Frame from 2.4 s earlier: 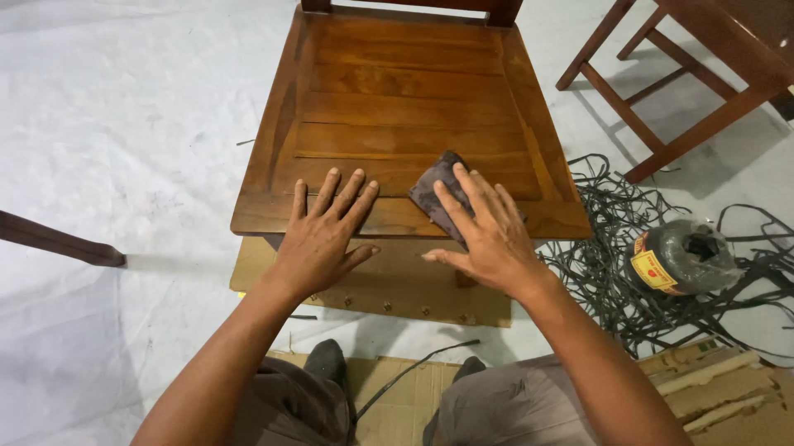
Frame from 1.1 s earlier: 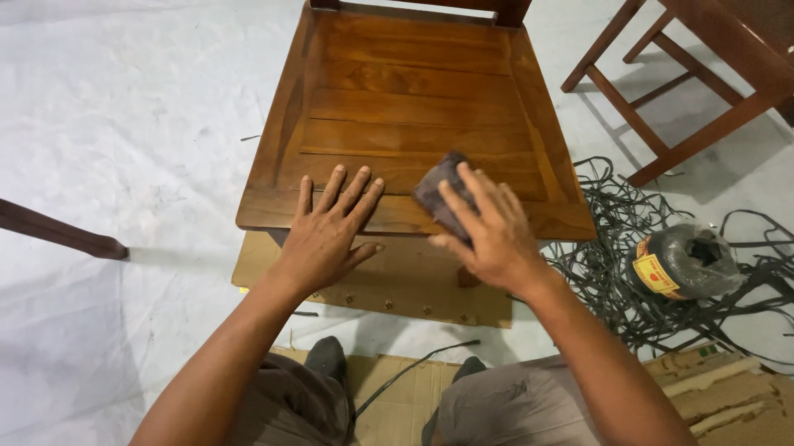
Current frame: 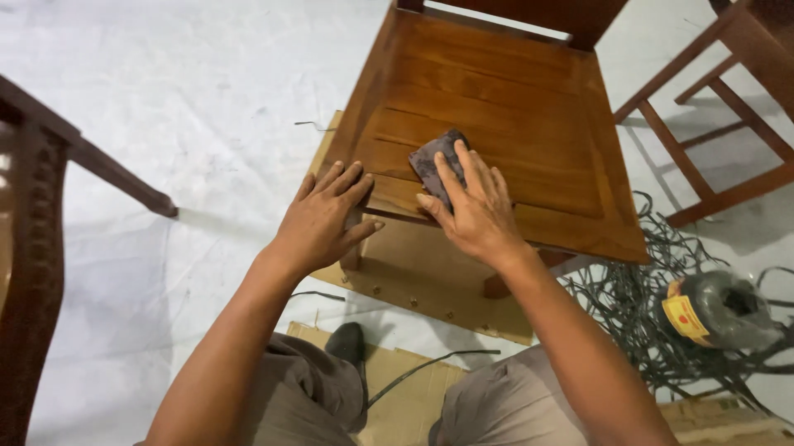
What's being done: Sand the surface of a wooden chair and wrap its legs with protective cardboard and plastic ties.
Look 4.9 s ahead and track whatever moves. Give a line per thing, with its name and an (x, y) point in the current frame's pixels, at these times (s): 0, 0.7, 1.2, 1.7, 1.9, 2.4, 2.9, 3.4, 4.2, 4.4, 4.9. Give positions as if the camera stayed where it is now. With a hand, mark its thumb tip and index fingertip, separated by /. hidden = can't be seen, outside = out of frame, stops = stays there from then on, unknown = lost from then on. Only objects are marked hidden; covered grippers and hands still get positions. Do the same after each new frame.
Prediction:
dark gray sanding pad: (440, 166) (359, 169) (458, 158) (565, 189) (571, 207) (576, 199) (571, 196) (572, 224) (586, 186) (542, 164) (424, 184)
left hand: (377, 227)/(368, 177) (381, 207)/(355, 152) (399, 238)/(391, 175) (417, 238)/(433, 173) (412, 218)/(447, 166) (408, 197)/(442, 158) (400, 200)/(447, 158) (403, 227)/(446, 185) (429, 238)/(418, 185) (396, 209)/(388, 172) (363, 196)/(353, 156)
right hand: (423, 201)/(440, 156) (353, 224)/(345, 175) (441, 189)/(458, 146) (535, 217)/(568, 174) (537, 264)/(574, 188) (570, 250)/(572, 184) (585, 232)/(566, 186) (587, 261)/(567, 215) (564, 205)/(584, 173) (524, 188)/(541, 153) (421, 222)/(422, 172)

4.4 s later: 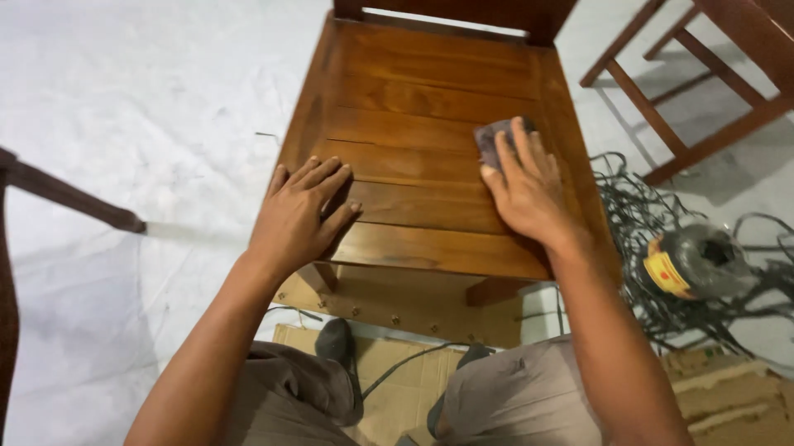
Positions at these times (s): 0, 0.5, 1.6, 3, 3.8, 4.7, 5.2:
dark gray sanding pad: (504, 146) (383, 178) (374, 116) (510, 110) (431, 68) (317, 94) (494, 89)
left hand: (356, 207)/(345, 169) (321, 197)/(307, 156) (361, 190)/(336, 145) (375, 177)/(363, 137) (357, 160)/(348, 139) (334, 139)/(317, 112) (362, 159)/(346, 140)
right hand: (488, 172)/(502, 135) (383, 218)/(380, 166) (365, 144)/(370, 103) (495, 121)/(508, 95) (411, 81)/(431, 53) (336, 136)/(309, 93) (478, 106)/(493, 79)

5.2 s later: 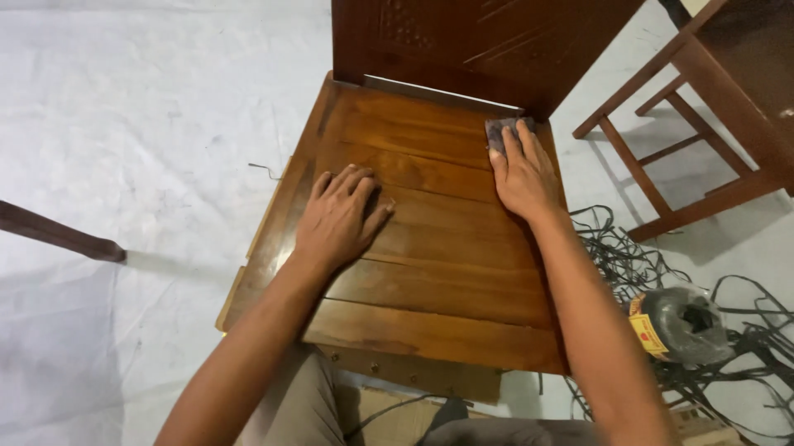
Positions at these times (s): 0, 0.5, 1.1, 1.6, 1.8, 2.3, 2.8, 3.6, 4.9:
dark gray sanding pad: (510, 139) (485, 155) (525, 61) (496, 54) (487, 34) outside (372, 58) (320, 61) (470, 15)
left hand: (391, 205)/(373, 185) (452, 165)/(435, 147) (414, 194)/(403, 180) (411, 191)/(400, 176) (412, 191)/(402, 175) (409, 191)/(397, 175) (407, 193)/(397, 174) (403, 194)/(394, 171) (399, 187)/(390, 170)
right hand: (495, 154)/(508, 129) (479, 175)/(484, 149) (497, 80)/(525, 43) (476, 79)/(484, 30) (483, 51)/(490, 3) (431, 44)/outside (384, 88)/(354, 62) (321, 88)/(291, 63) (461, 46)/outside

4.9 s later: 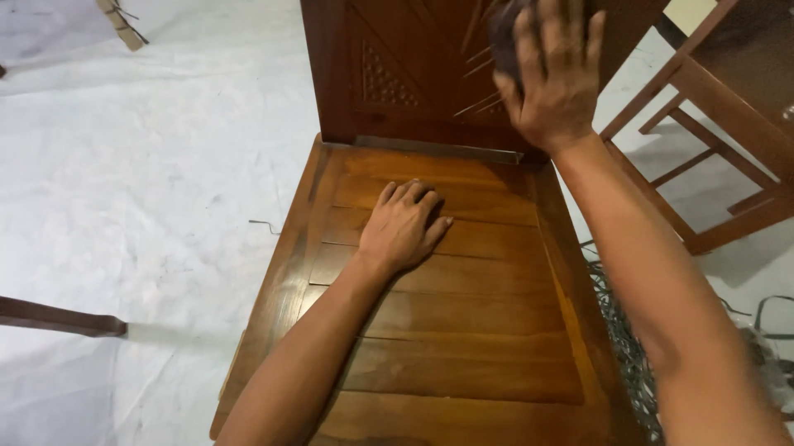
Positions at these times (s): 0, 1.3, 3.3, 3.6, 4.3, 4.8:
dark gray sanding pad: (526, 40) outside hidden hidden outside outside
left hand: (448, 219)/(436, 200) (455, 248)/(446, 229) (456, 245)/(443, 227) (453, 250)/(440, 232) stops
right hand: (514, 71)/(536, 12) outside unknown

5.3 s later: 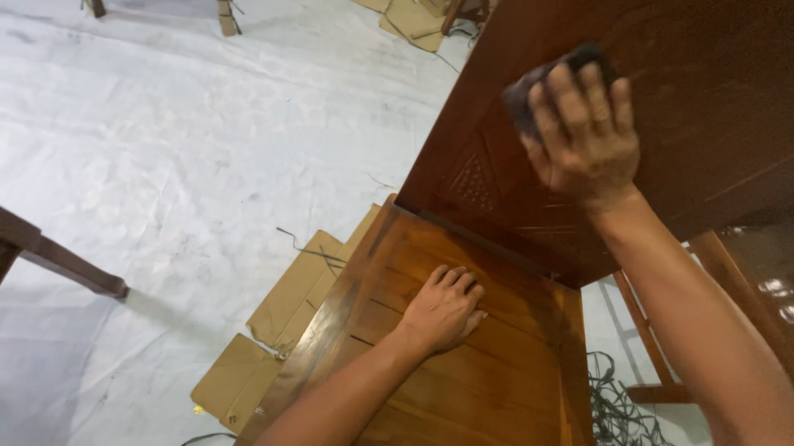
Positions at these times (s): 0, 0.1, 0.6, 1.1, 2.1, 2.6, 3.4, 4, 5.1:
dark gray sanding pad: (557, 92) (555, 77) (434, 168) (411, 202) (541, 140) (558, 171) (549, 254) (426, 220) (633, 287)
left hand: (483, 316)/(474, 293) (484, 316)/(474, 293) (483, 315)/(476, 291) (487, 318)/(479, 295) (491, 313)/(482, 290) (496, 308)/(485, 286) (522, 300)/(517, 277) (551, 302)/(537, 285) (560, 253)/(547, 245)
right hand: (524, 140)/(527, 94) (524, 125)/(534, 74) (436, 189)/(421, 165) (426, 221)/(406, 202) (516, 174)/(530, 136) (549, 196)/(542, 170) (540, 274)/(538, 245) (411, 247)/(411, 211) (604, 294)/(617, 268)

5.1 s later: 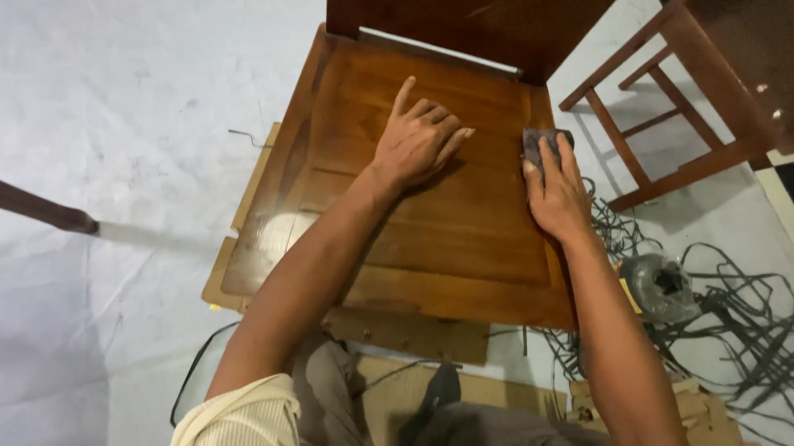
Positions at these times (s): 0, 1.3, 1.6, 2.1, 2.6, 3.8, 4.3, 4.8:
dark gray sanding pad: (547, 151) (326, 199) (429, 224) (590, 272) (409, 332) (386, 272) stops
wooden chair with carved backrest: (419, 167) (419, 167) (419, 167) (419, 167) (419, 167) (419, 167) (394, 119) (363, 81)
cardboard-covered base with bolts: (391, 332) (391, 332) (391, 332) (391, 332) (391, 332) (391, 332) (343, 259) (324, 203)
left hand: (466, 132)/(455, 128) (327, 202)/(323, 184) (391, 236)/(389, 198) (439, 264)/(454, 218) (439, 263)/(453, 216) (390, 213)/(375, 186) (347, 187)/(325, 184) (269, 76)/(266, 76)
right hand: (530, 168)/(542, 140) (317, 243)/(323, 202) (414, 241)/(424, 197) (559, 259)/(574, 235) (404, 335)/(406, 321) (541, 216)/(567, 192) (521, 203)/(525, 193) (458, 165)/(467, 153)

